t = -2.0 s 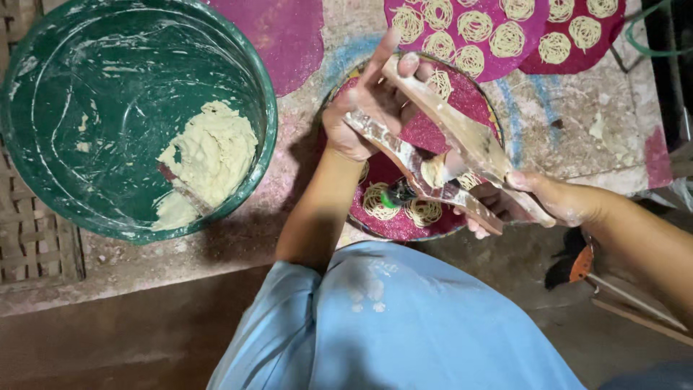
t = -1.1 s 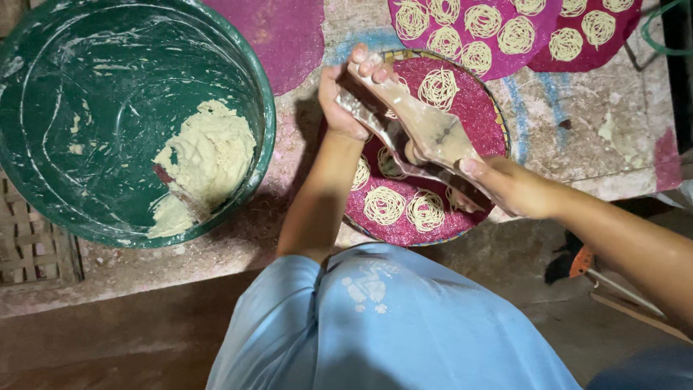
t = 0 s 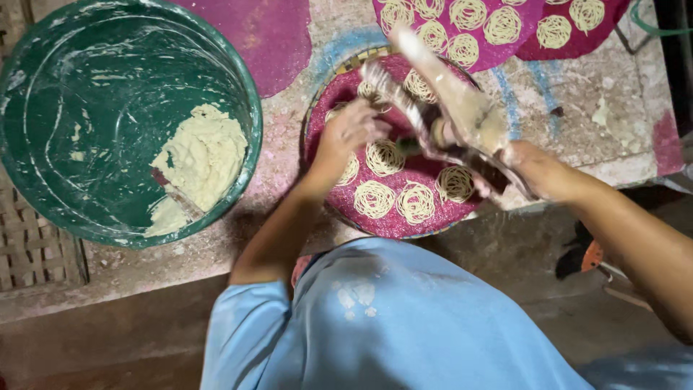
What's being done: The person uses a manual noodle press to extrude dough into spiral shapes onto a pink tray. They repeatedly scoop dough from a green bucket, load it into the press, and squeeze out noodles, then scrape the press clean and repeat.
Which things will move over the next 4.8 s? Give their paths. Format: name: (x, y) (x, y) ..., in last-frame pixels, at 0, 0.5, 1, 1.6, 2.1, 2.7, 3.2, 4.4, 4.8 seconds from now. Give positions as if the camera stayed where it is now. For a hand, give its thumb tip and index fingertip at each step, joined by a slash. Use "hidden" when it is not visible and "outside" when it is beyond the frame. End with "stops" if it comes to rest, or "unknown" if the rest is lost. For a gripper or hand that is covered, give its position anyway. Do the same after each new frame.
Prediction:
wooden noodle press: (455, 117) (459, 126) (463, 120) (477, 106) (495, 108) (488, 89) (498, 80) (515, 123) (516, 125)
left hand: (378, 119)/(376, 90) (368, 47)/(393, 66) (370, 39)/(394, 57) (399, 90)/(409, 105) (421, 65)/(439, 62) (393, 8)/(420, 33) (401, 0)/(429, 22) (439, 39)/(462, 68) (437, 53)/(457, 78)
right hand: (508, 154)/(478, 182) (499, 150)/(498, 185) (500, 142)/(500, 174) (516, 131)/(511, 157) (546, 130)/(516, 164) (526, 102)/(523, 135) (540, 92)/(537, 120) (556, 140)/(553, 171) (556, 142)/(553, 163)

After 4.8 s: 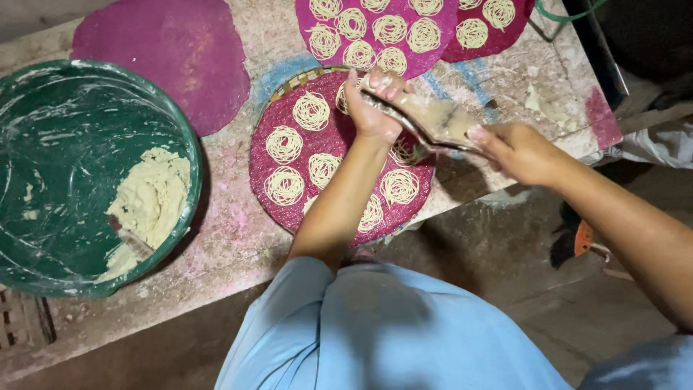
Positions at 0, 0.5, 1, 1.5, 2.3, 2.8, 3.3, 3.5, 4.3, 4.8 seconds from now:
wooden noodle press: (436, 124) (437, 113) (445, 90) (549, 147) (569, 166) (580, 170) (579, 161) (564, 155) outside (1, 290)
round pink mesh mat: (170, 56) (170, 56) (170, 56) (160, 54) outside (419, 83) (347, 153) (348, 153) (339, 146) (339, 146)
small dough spatula: (130, 238) (130, 238) (130, 238) (130, 238) (130, 238) (130, 238) (130, 238) (130, 238) (130, 238) (136, 222)
left hand: (352, 69)/(373, 88) (352, 60)/(374, 77) (383, 89)/(394, 100) (221, 94)/(206, 63) outside (350, 24)/(341, 8) (260, 127)/(261, 123) (267, 148)/(249, 131) (175, 349)/(194, 325) outside/(22, 300)
right hand: (474, 133)/(481, 153) (477, 123)/(479, 131) (481, 113)/(483, 132) (539, 178)/(517, 174) (560, 205)/(530, 184) (575, 205)/(551, 175) (572, 200)/(549, 173) (546, 201)/(534, 171) outside/(198, 338) (61, 197)/(28, 198)

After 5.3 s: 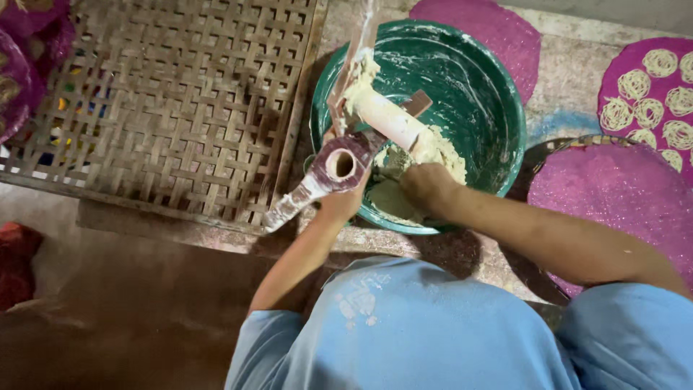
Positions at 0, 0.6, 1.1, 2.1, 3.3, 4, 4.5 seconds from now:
wooden noodle press: (352, 141) (357, 154) (356, 139) (402, 135) (500, 207) (661, 285) outside
small dough spatula: (395, 173) (438, 186) (438, 230) (423, 150) hidden (414, 191) (414, 191)
left hand: (369, 160)/(361, 146) (377, 159)/(357, 132) (376, 150)/(356, 117) (403, 163)/(403, 124) (455, 241)/(469, 231) (613, 308)/(623, 278) (626, 193)/(665, 186)
right hand: (409, 188)/(413, 191) (452, 209)/(456, 209) (459, 238)/(447, 226) (459, 163)/(443, 140) (636, 196)/(550, 162) outside outside/(670, 329)

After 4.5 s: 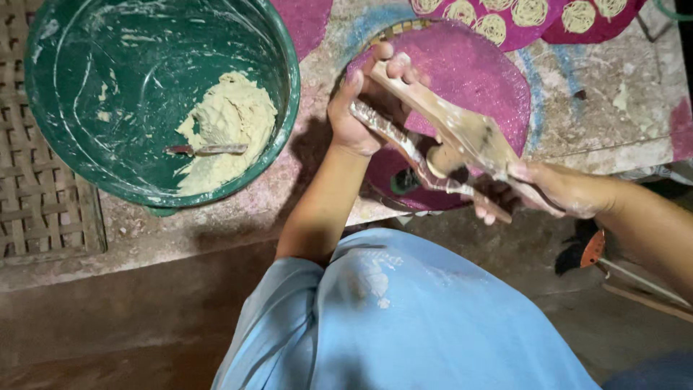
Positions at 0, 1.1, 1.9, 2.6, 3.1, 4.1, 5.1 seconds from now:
wooden noodle press: (457, 146) (437, 119) (442, 108) (412, 75) (411, 62) (522, 86) (553, 147)
left hand: (349, 78)/(386, 55) (334, 45)/(358, 48) (356, 89)/(367, 85) (296, 20)/(322, 26) (292, 3)/(320, 8) (371, 118)/(392, 91) (387, 177)/(414, 145)
right hand: (513, 160)/(477, 199) (485, 143)/(485, 166) (502, 136)/(468, 168) (453, 83)/(460, 119) (452, 72)/(459, 96) (562, 130)/(479, 136) (547, 178)/(496, 214)

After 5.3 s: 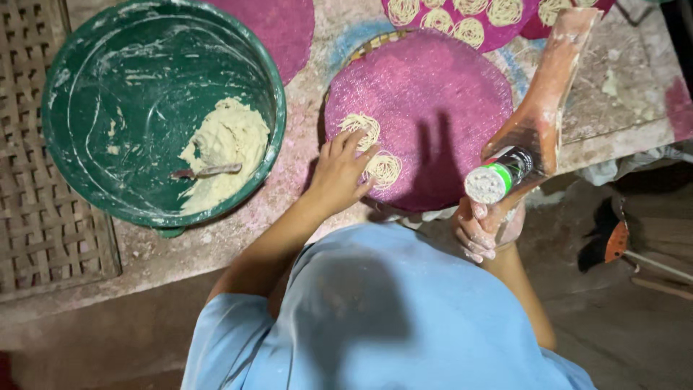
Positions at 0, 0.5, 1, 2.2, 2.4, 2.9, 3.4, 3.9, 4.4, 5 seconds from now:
wooden noodle press: (525, 146) (525, 152) (444, 134) (385, 135) (418, 144) (407, 150) (411, 146) (419, 125) (449, 148) (440, 158)
left hand: (373, 180)/(375, 147) (379, 191)/(387, 170) (237, 135)/(199, 86) (246, 42)/(325, 37) (320, 80)/(344, 85) (320, 94)/(338, 107) (317, 92)/(340, 102) (364, 106)/(391, 127) (351, 108)/(381, 100) (347, 96)/(368, 119)
right hand: (529, 175)/(481, 212) (539, 185)/(486, 216) (452, 167)/(423, 215) (455, 141)/(422, 179) (476, 150)/(460, 183) (447, 164)/(462, 197) (455, 158)/(465, 184) (459, 142)/(455, 136) (498, 162)/(488, 197) (482, 163)/(497, 192)

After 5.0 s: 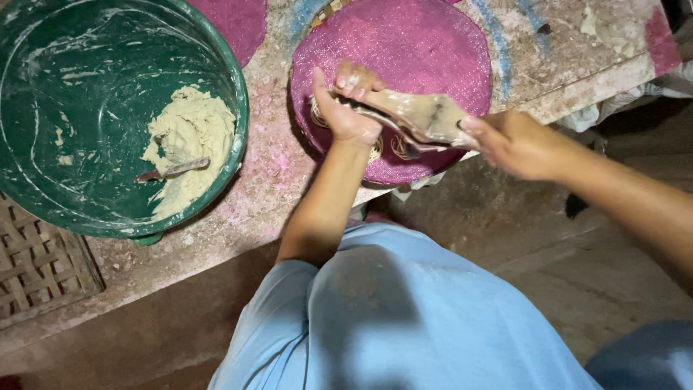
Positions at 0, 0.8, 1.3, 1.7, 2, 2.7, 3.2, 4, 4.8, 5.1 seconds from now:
wooden noodle press: (422, 121) (439, 87) (451, 59) (249, 241) (176, 324) (40, 149) outside outside outside outside
small dough spatula: (175, 170) (175, 170) (175, 170) (175, 170) (175, 170) (175, 170) (175, 170) (159, 117) (154, 184) (176, 134)
left hand: (316, 65)/(342, 88) (356, 43)/(395, 48) (382, 125)/(369, 93) (277, 195)/(280, 154) (149, 236)/(152, 204) (109, 185)/(114, 173) (22, 147)/outside (10, 145)/outside (7, 150)/outside (3, 153)/outside
right hand: (467, 121)/(484, 149) (484, 95)/(495, 114) (489, 84)/(489, 80) (357, 248)/(348, 159) (219, 310)/(245, 284) (23, 82)/outside (6, 136)/outside (178, 124)/(190, 117) (187, 177)/(164, 182) (204, 141)/(211, 140)

